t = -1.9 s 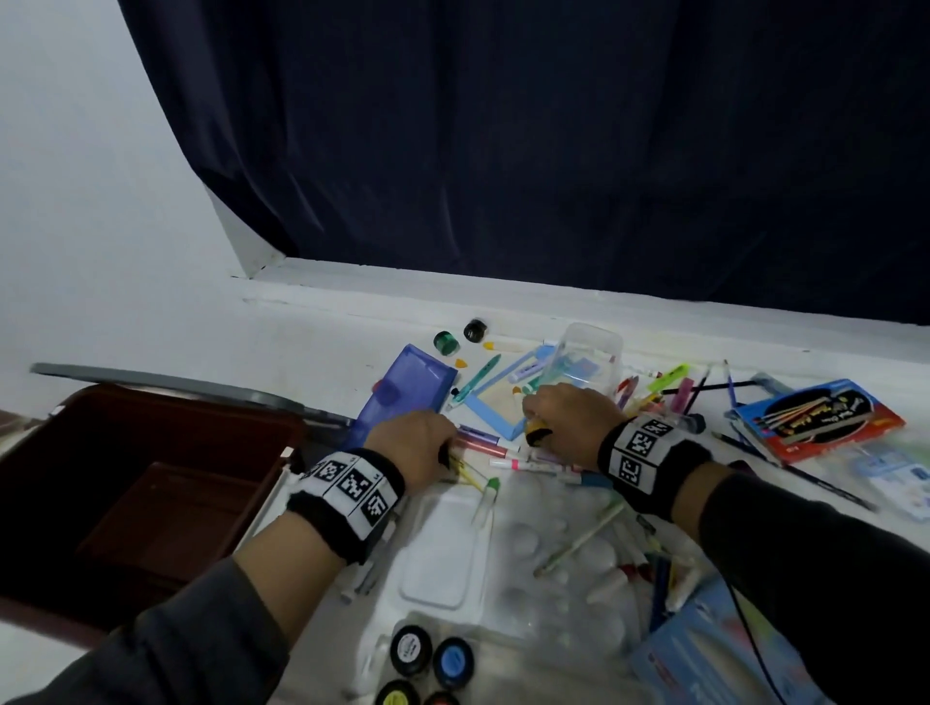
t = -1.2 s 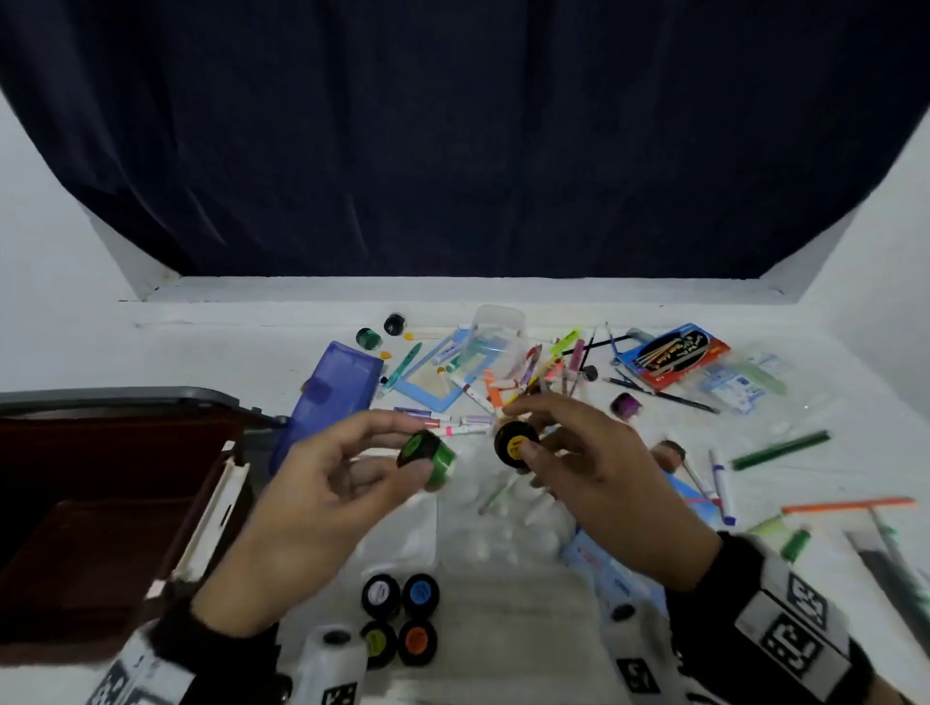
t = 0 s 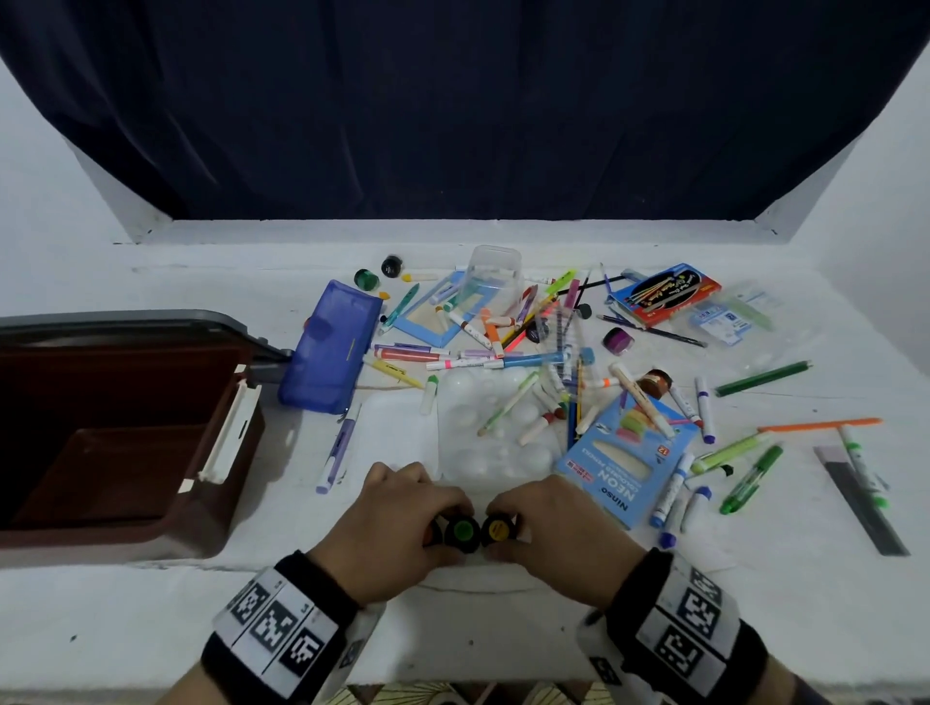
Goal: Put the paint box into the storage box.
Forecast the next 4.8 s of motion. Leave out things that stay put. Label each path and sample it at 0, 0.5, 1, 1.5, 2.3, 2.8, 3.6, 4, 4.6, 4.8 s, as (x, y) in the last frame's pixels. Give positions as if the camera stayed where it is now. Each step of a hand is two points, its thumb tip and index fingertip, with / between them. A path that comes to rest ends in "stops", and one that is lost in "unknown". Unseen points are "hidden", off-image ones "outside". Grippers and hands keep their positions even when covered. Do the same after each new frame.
purple paint pot: (616, 340) (616, 340) (616, 340) (616, 340) (624, 340) (634, 299) (521, 479) (535, 518) (538, 528) (539, 529)
brown paint pot: (655, 382) (655, 382) (655, 382) (655, 382) (657, 377) (673, 358) (609, 446) (585, 509) (578, 527) (576, 526)
left hand: (473, 553)/(470, 508) (482, 555)/(479, 496) (585, 412)/(576, 396) (702, 334)/(669, 324) (640, 338)/(635, 332) (655, 304)/(647, 294) (541, 508)/(534, 465) (559, 542)/(552, 499) (549, 547)/(543, 513) (550, 545)/(544, 513)
right hand: (483, 542)/(501, 535) (478, 538)/(481, 493) (638, 435)/(643, 414) (700, 366)/(700, 357) (661, 374)/(642, 369) (668, 366)/(675, 352) (597, 461)/(594, 438) (576, 538)/(563, 503) (567, 554)/(555, 517) (564, 546)/(546, 511)

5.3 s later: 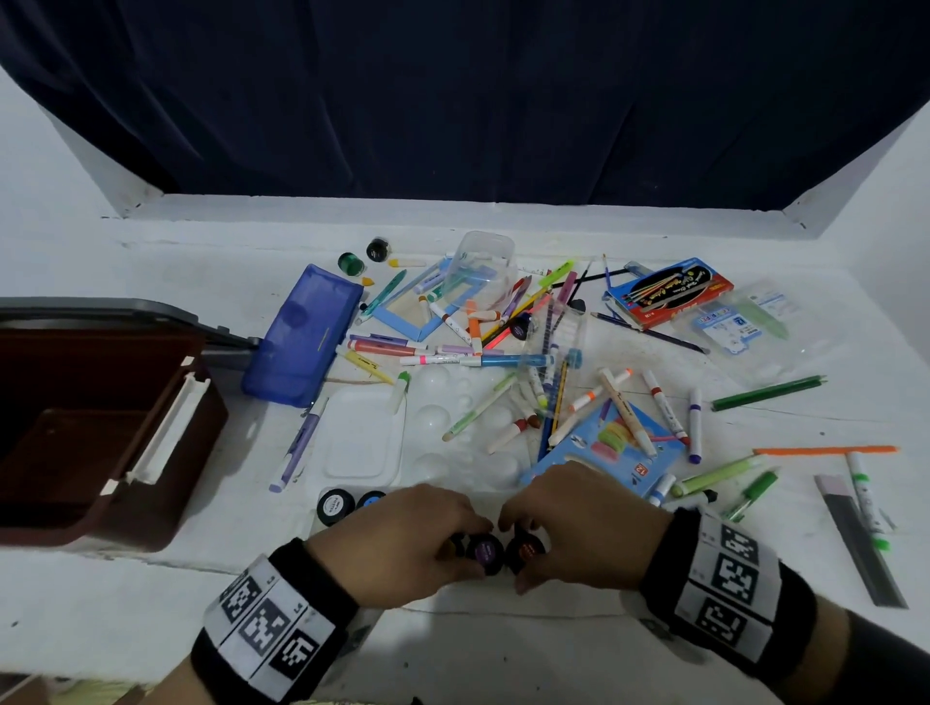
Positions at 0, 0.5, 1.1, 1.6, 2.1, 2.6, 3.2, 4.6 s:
dark green paint pot: (350, 263) (350, 263) (350, 263) (350, 258) (363, 261) (362, 233) (452, 503) (480, 501)
dark blue paint pot: (520, 326) (520, 326) (506, 303) (493, 281) (490, 269) (506, 309) (519, 506) (518, 504)
blue pencil pouch: (304, 336) (304, 336) (304, 336) (304, 336) (304, 336) (304, 336) (304, 336) (322, 311)
left hand: (491, 561)/(500, 535) (423, 426)/(423, 422) (384, 296)/(380, 303) (361, 252)/(346, 235) (358, 255)/(373, 254) (385, 226)/(385, 218) (476, 534)/(480, 486) (332, 296)/(307, 271)
right hand: (503, 585)/(494, 527) (515, 359)/(514, 352) (522, 319)/(506, 316) (480, 277)/(482, 273) (485, 258)/(479, 252) (495, 320)/(499, 290) (516, 525)/(502, 494) (460, 321)/(457, 295)

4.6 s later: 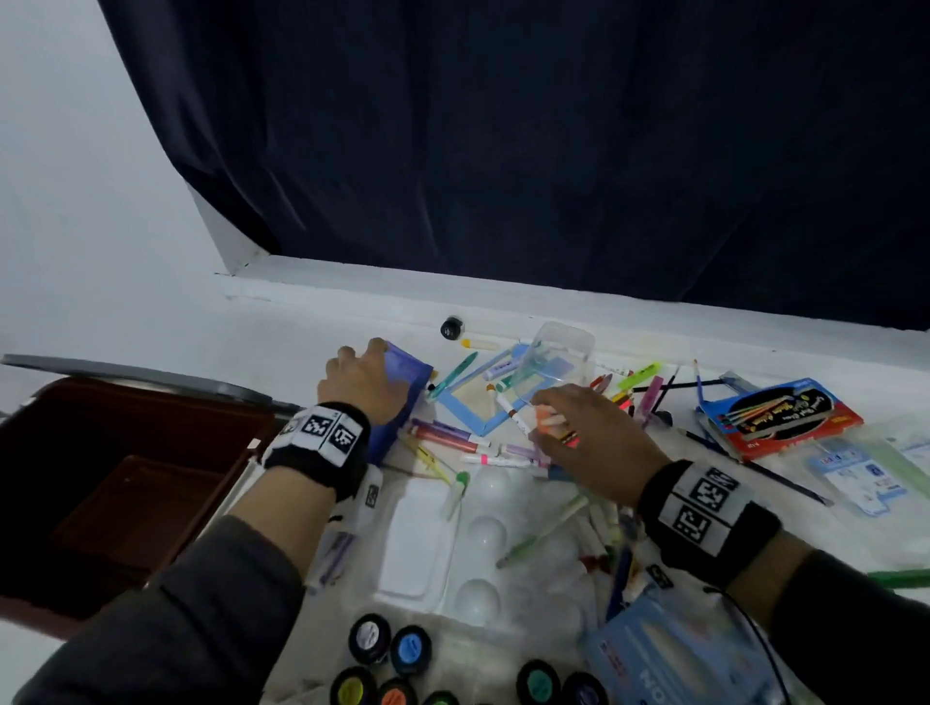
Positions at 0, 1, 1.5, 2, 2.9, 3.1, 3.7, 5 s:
light green paint pot: (440, 699) (440, 699) (440, 699) (440, 699) (440, 699) (440, 699) (440, 699) (445, 613)
ochre yellow paint pot: outside outside outside outside outside outside outside (482, 624)
purple paint pot: outside outside outside outside outside outside outside (524, 633)
brown paint pot: outside outside outside outside outside outside hidden (562, 651)
dark green paint pot: (538, 682) (538, 682) (538, 682) (538, 682) (538, 682) (538, 682) hidden (529, 590)
red paint pot: hidden hidden hidden (386, 341) (494, 466) (505, 593) (448, 662) (451, 573)
black paint pot: (452, 329) (452, 329) (444, 327) (449, 327) (592, 476) (577, 581) (499, 670) (491, 579)
clear plastic paint box: (468, 669) (468, 669) (468, 669) (468, 669) (468, 669) (468, 669) (468, 669) (470, 593)
blue pencil pouch: (389, 395) (432, 434) (424, 426) stops
left hand: (401, 380)/(381, 351) (392, 370)/(387, 338) (376, 391)/(380, 366) (390, 337)/(388, 327) (504, 500)/(507, 451) (519, 623)/(525, 586) (453, 692)/(465, 639) (371, 642)/(411, 545)
right hand: (531, 431)/(531, 399) (482, 316)/(485, 317) (454, 320)/(433, 320) (457, 319)/(446, 319) (568, 513)/(574, 454) (551, 623)/(555, 560) (490, 688)/(482, 646) (533, 681)/(529, 577)

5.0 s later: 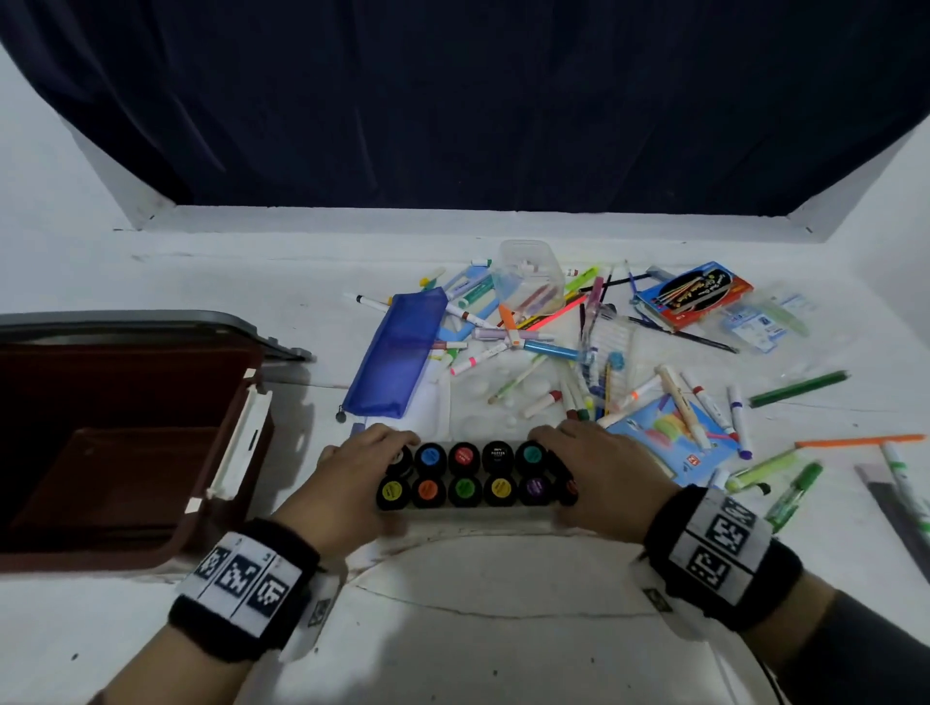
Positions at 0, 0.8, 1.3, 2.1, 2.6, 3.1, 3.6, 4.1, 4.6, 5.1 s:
light green paint pot: (465, 490) (458, 589) (456, 589) (456, 589) (456, 589) (456, 589) (456, 589) (456, 589) (453, 591) (371, 543)
ochre yellow paint pot: (500, 488) (501, 587) (496, 588) (496, 588) (496, 588) (496, 588) (496, 588) (496, 588) (495, 590) (428, 550)
purple paint pot: (535, 488) (543, 586) (536, 587) (536, 587) (536, 587) (536, 587) (536, 587) (536, 587) (533, 590) (477, 558)
brown paint pot: (568, 491) (587, 585) (578, 588) (578, 588) (578, 588) (578, 588) (578, 588) (578, 588) hidden hidden
dark green paint pot: (532, 456) (537, 539) (530, 543) (530, 543) (530, 543) (530, 543) (530, 543) (530, 543) (511, 519) (485, 486)
red paint pot: (464, 458) (456, 541) (454, 545) (454, 545) (454, 545) (454, 545) (454, 545) (454, 545) (453, 551) (378, 484)
black paint pot: (498, 456) (496, 539) (492, 543) (492, 543) (492, 543) (492, 543) (492, 543) (492, 543) (492, 544) (437, 484)
clear plastic paint box: (480, 475) (477, 562) (479, 565) (472, 561) (474, 569) (472, 563) (474, 564) (475, 573) (463, 570) (390, 504)
left hand: (405, 528)/(423, 443) (397, 645)/(408, 522) (414, 575)/(399, 485) (355, 506)/(361, 477) (357, 579)/(362, 559) (355, 563)/(355, 545) (365, 572)/(343, 561) (376, 611)/(366, 602) (375, 606)/(362, 545) (220, 542)/(212, 448)
right hand: (551, 517)/(531, 445) (556, 629)/(531, 518) (548, 522)/(559, 492) (584, 471)/(580, 494) (571, 553)/(584, 547) (566, 546)/(574, 510) (566, 552)/(613, 557) (568, 549)/(616, 576) (512, 634)/(494, 512) (457, 578)/(455, 448)

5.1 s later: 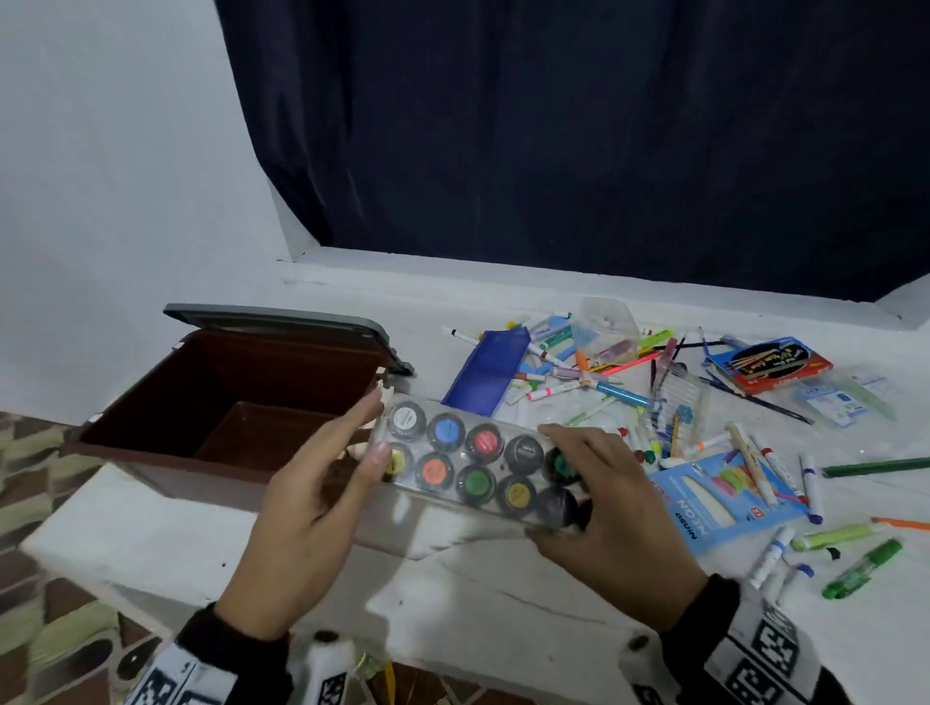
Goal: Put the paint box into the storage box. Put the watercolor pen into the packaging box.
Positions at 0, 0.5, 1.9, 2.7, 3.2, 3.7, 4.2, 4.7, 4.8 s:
light green paint pot: (475, 483) (294, 388) (265, 422) stops
ochre yellow paint pot: (516, 496) (329, 393) (291, 425) stops
purple paint pot: (554, 507) (357, 396) (306, 425) (314, 427) stops
dark green paint pot: (561, 465) (378, 368) hidden (325, 411) stops
red paint pot: (484, 442) (308, 357) (276, 403) stops
black paint pot: (525, 454) (346, 361) (305, 406) stops
clear plastic paint box: (487, 464) (308, 376) (278, 415) (271, 415) stops
red and blue watercolor packaging box: (769, 362) (769, 362) (769, 362) (769, 362) (769, 362) (769, 362) (756, 366) (757, 351) (762, 342)
clear plastic pen tray: (679, 395) (679, 395) (679, 395) (679, 395) (679, 395) (679, 395) (672, 380) (690, 322) (687, 313)
left hand: (381, 454)/(384, 392) (176, 355)/(188, 333) (179, 374)/(195, 356) (261, 379)/(276, 369) (554, 468)/(555, 462) (646, 391)/(644, 389) (693, 395)/(667, 361) (690, 342)/(697, 305) (678, 327)/(677, 276)
right hand: (531, 535)/(538, 434) (331, 419)/(350, 341) (310, 438)/(307, 389) (392, 403)/(392, 363) (681, 495)/(678, 460) (757, 394)/(756, 369) (769, 374)/(741, 328) (743, 369)/(721, 324) (738, 360)/(726, 309)

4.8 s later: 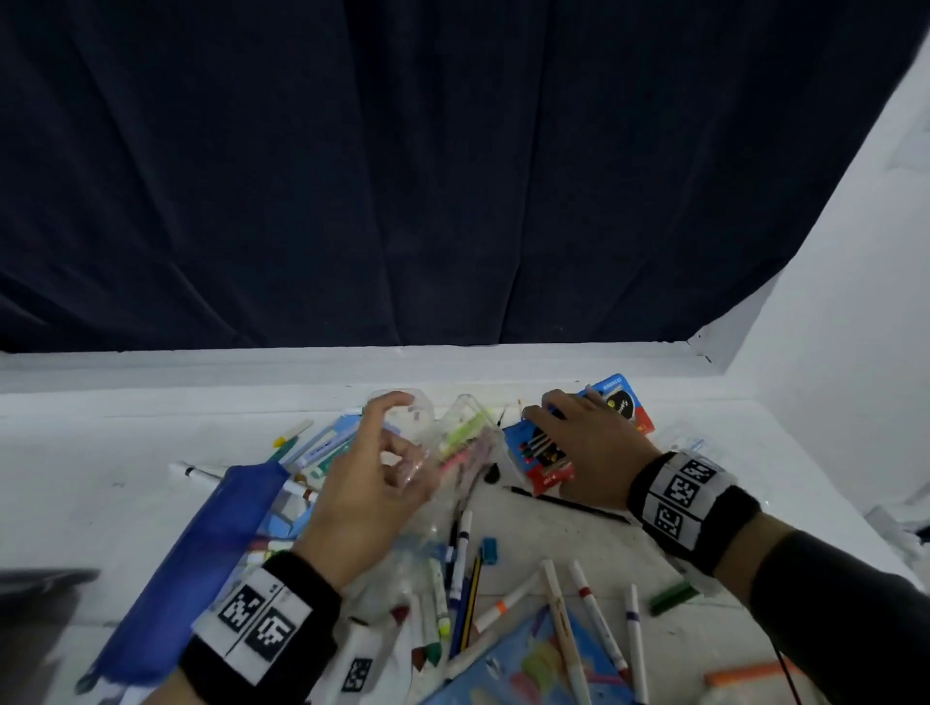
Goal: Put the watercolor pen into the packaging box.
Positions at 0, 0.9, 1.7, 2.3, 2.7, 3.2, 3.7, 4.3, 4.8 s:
red and blue watercolor packaging box: (578, 432) outside outside outside outside outside outside outside outside
clear plastic pen tray: (433, 472) outside outside outside outside outside stops
white watercolor pen with red cap: (382, 627) (382, 627) (382, 627) (382, 627) (382, 627) (382, 627) (382, 627) (382, 627) (302, 645)
white watercolor pen with green cap: hidden hidden hidden hidden (415, 646) (415, 646) (415, 646) (415, 635) (414, 627)
left hand: (441, 476)/(422, 408) outside outside outside outside outside outside (368, 673)/(387, 618) (386, 632)/(393, 615)
right hand: (542, 482)/(522, 410) outside/(431, 698) outside/(435, 652) outside/(346, 667) outside outside outside (426, 665)/(438, 658) (417, 641)/(430, 620)

